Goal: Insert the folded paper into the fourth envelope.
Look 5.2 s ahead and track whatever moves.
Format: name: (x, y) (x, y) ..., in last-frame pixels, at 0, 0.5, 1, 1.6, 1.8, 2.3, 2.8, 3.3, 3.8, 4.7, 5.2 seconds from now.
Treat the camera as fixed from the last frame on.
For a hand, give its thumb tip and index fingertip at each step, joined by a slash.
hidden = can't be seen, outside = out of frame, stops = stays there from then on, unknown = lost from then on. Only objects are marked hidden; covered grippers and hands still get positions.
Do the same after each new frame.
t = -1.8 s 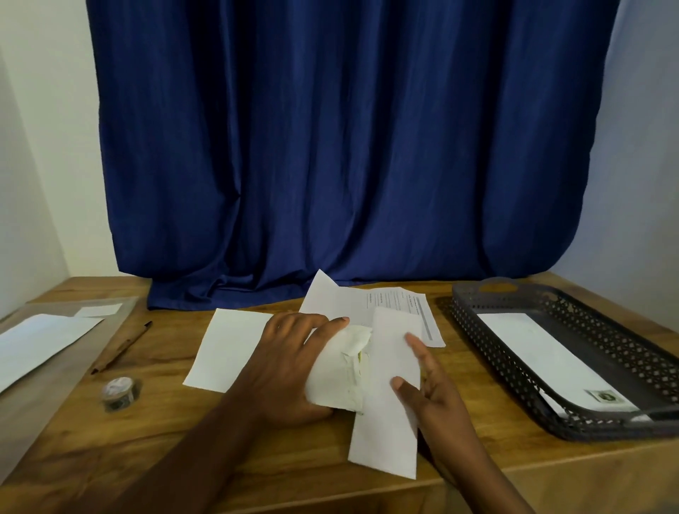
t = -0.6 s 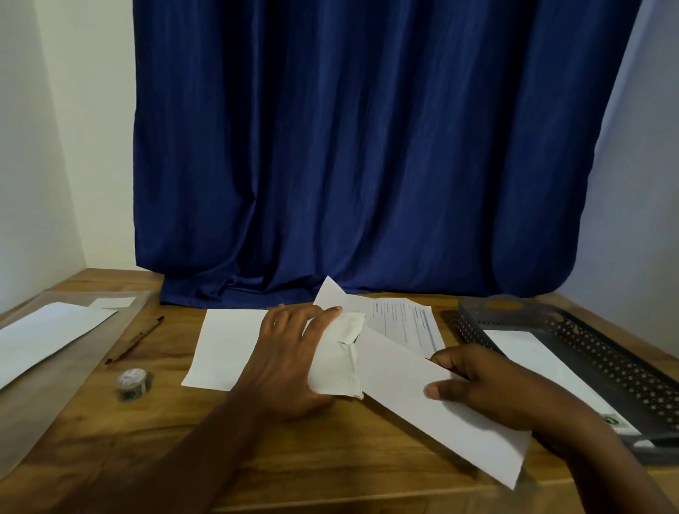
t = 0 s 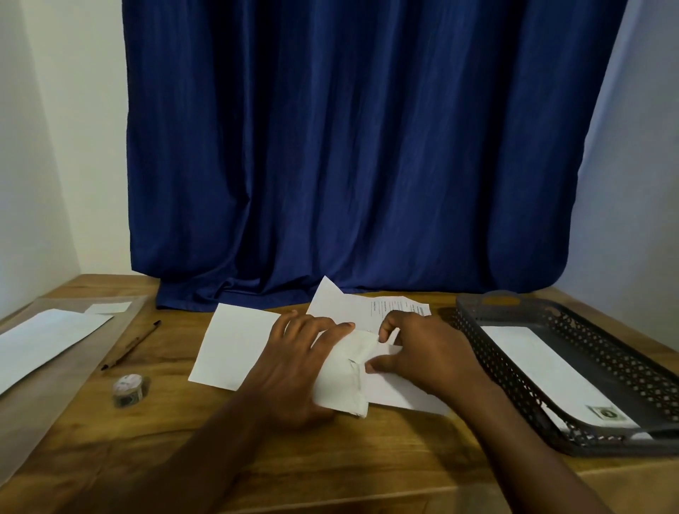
folded white paper: (395, 386) (388, 363) (368, 367) hidden hidden hidden hidden hidden hidden hidden hidden
white envelope: (284, 358) (275, 353) (279, 355) (280, 357) (282, 368) (286, 389) (291, 404) (286, 466) (299, 394) (295, 417) (291, 417)
left hand: (344, 415)/(350, 324) (341, 397)/(335, 316) (344, 405)/(342, 320) (343, 406)/(344, 323) (353, 420)/(348, 325) (335, 398)/(336, 358) (321, 438)/(311, 372) outside/(242, 471) (218, 385)/(191, 322) (266, 425)/(264, 372) (159, 389)/(133, 345)
right hand: (360, 362)/(381, 339) (437, 364)/(429, 357) (377, 371)/(372, 373) (347, 367)/(340, 369) (377, 364)/(373, 361) (342, 417)/(337, 374) (353, 425)/(344, 388) (377, 513)/(353, 435) (390, 382)/(379, 385) (350, 413)/(356, 370) (348, 414)/(355, 370)

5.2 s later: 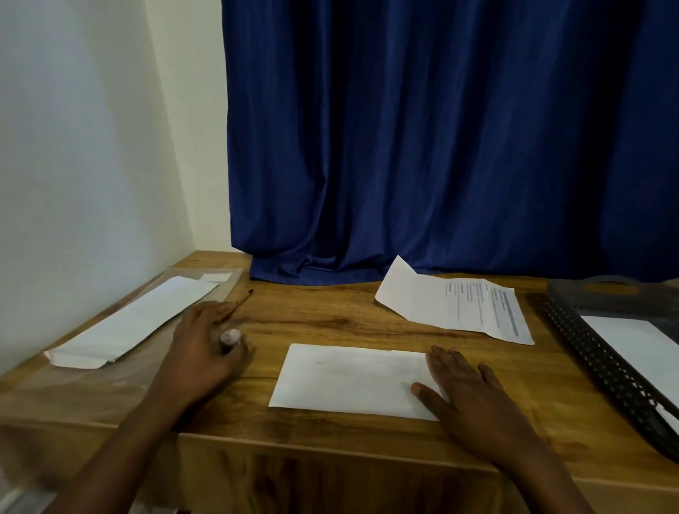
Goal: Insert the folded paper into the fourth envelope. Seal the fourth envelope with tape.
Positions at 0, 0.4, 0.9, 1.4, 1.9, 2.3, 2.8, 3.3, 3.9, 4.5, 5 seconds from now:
white envelope: (363, 382) (363, 381) (344, 384) stops
small tape roll: (230, 339) (241, 338) (372, 343) (382, 356) (386, 363) (385, 363) (385, 366) (381, 364) (380, 369) (375, 363) (363, 347)
left hand: (254, 343)/(234, 305) (262, 344)/(246, 330) (373, 349)/(370, 319) (381, 368)/(377, 333) (383, 368)/(383, 344) (381, 366)/(383, 345) (396, 375)/(390, 344) (384, 373)/(381, 341) (399, 386)/(387, 343) (378, 376)/(375, 337) (372, 355)/(364, 323)
right hand: (419, 386)/(427, 347) (418, 385)/(428, 347) (392, 385)/(408, 349) (387, 374)/(392, 352) (402, 376)/(397, 365) (410, 367)/(400, 359) (404, 382)/(397, 379) (413, 366)/(409, 358) (402, 374)/(395, 371) (407, 371)/(402, 378) (412, 366)/(408, 373)

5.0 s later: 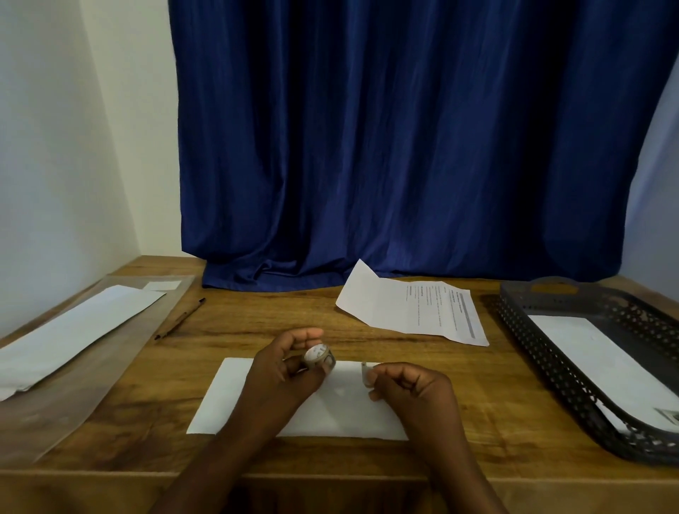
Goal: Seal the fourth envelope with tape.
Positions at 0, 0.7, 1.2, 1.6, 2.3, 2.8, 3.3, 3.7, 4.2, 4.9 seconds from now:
small tape roll: (319, 358) (189, 352) stops
piece of patterned tape: (367, 374) (359, 379) (406, 354) (378, 359) (360, 372) (366, 378) (366, 378) (367, 378) stops
left hand: (329, 365)/(321, 332) (208, 353)/(190, 317) (370, 395)/(368, 355) (371, 400)/(367, 358) (370, 399)/(364, 355) (372, 406)/(371, 358) (372, 409)/(368, 357) (372, 409)/(367, 357) (372, 404)/(360, 347) (379, 406)/(362, 333)
right hand: (370, 375)/(366, 382) (361, 380)/(358, 377) (412, 356)/(405, 351) (383, 363)/(381, 361) (368, 376)/(367, 377) (376, 393)/(365, 383) (380, 394)/(373, 385) (380, 390)/(374, 361) (382, 397)/(375, 382) (348, 371)/(338, 358)

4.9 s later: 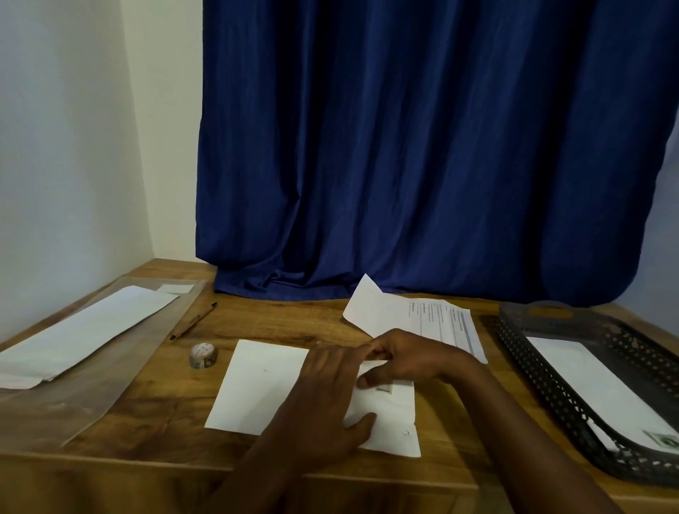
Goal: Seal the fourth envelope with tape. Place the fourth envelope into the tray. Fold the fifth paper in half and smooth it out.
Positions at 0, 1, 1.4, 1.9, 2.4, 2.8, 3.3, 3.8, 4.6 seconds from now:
white envelope: (316, 395) (616, 344) (615, 383) (607, 392) stops
piece of patterned tape: (384, 387) outside (678, 408) (673, 445) stops
printed paper sheet: (415, 319) (415, 319) (415, 319) (415, 319) (415, 319) (416, 321) (404, 330) (370, 396) (376, 396)
left hand: (385, 413)/(371, 344) (423, 410)/(398, 356) (423, 412)/(404, 366) (422, 410)/(402, 367) (419, 414)/(400, 360) (373, 332)/(342, 308) (350, 334)/(345, 314) (305, 412)/(272, 352) (345, 412)/(344, 363)
right hand: (356, 380)/(347, 367) (650, 349)/(657, 362) (647, 404)/(671, 394) (622, 351)/(640, 344) (414, 381)/(412, 365) (407, 387)/(411, 362) (413, 384)/(421, 353) (376, 387)/(376, 366) (327, 379)/(331, 353)

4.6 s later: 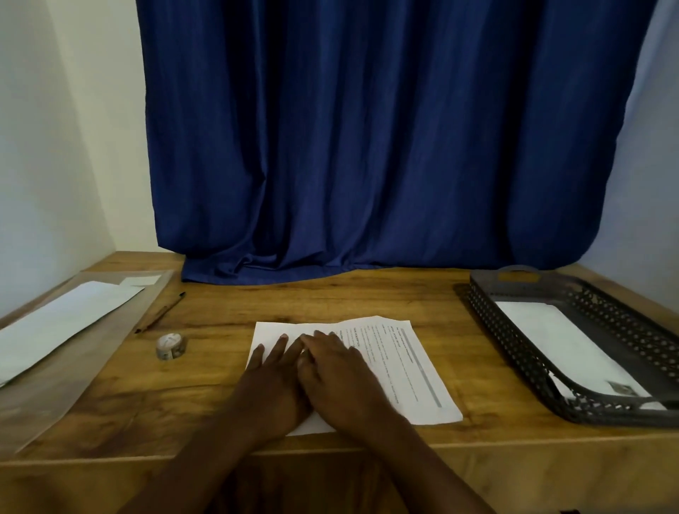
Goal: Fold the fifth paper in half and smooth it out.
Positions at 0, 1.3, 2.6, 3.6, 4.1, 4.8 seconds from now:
printed paper sheet: (350, 371) (338, 376) (331, 376) (337, 377) (338, 346) (336, 355)
left hand: (320, 389)/(318, 341) (360, 368)/(355, 332) (293, 406)/(282, 352) unknown
right hand: (299, 359)/(303, 333) (383, 369)/(393, 338) (387, 363)/(392, 333) (382, 411)/(376, 396) (373, 352)/(421, 298) (376, 362)/(368, 346)

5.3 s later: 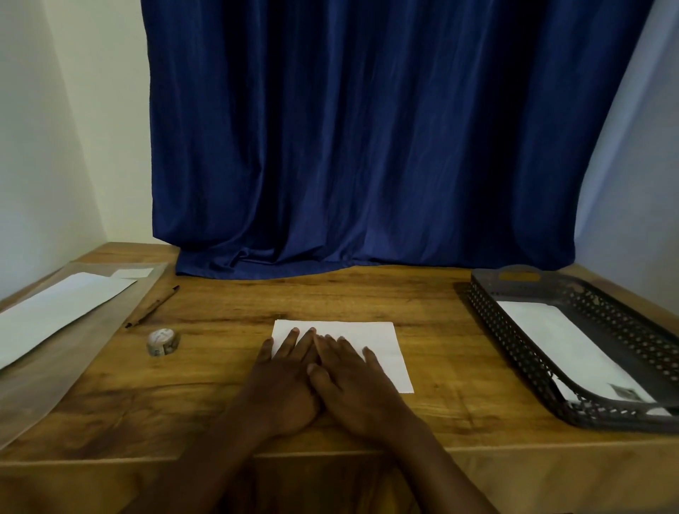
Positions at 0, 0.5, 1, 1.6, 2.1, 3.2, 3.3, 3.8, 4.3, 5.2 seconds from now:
printed paper sheet: (335, 355) (335, 355) (334, 354) (333, 355) (336, 355) (335, 355) (334, 355) (332, 389) (341, 400) (333, 375)
left hand: (330, 382)/(329, 335) (348, 358)/(328, 326) (354, 363)/(347, 329) (319, 356)/(310, 319) (321, 353)/(311, 321) (333, 363)/(327, 327) (318, 358)/(307, 323) (319, 471)/(313, 366) (287, 406)/(320, 391) (302, 368)/(312, 334)
right hand: (309, 365)/(317, 332) (366, 369)/(374, 337) (368, 369)/(373, 337) (322, 345)/(331, 314) (350, 335)/(374, 315) (358, 348)/(372, 323) (358, 347)/(373, 323) (355, 441)/(354, 365) (394, 408)/(371, 392) (356, 373)/(350, 339)

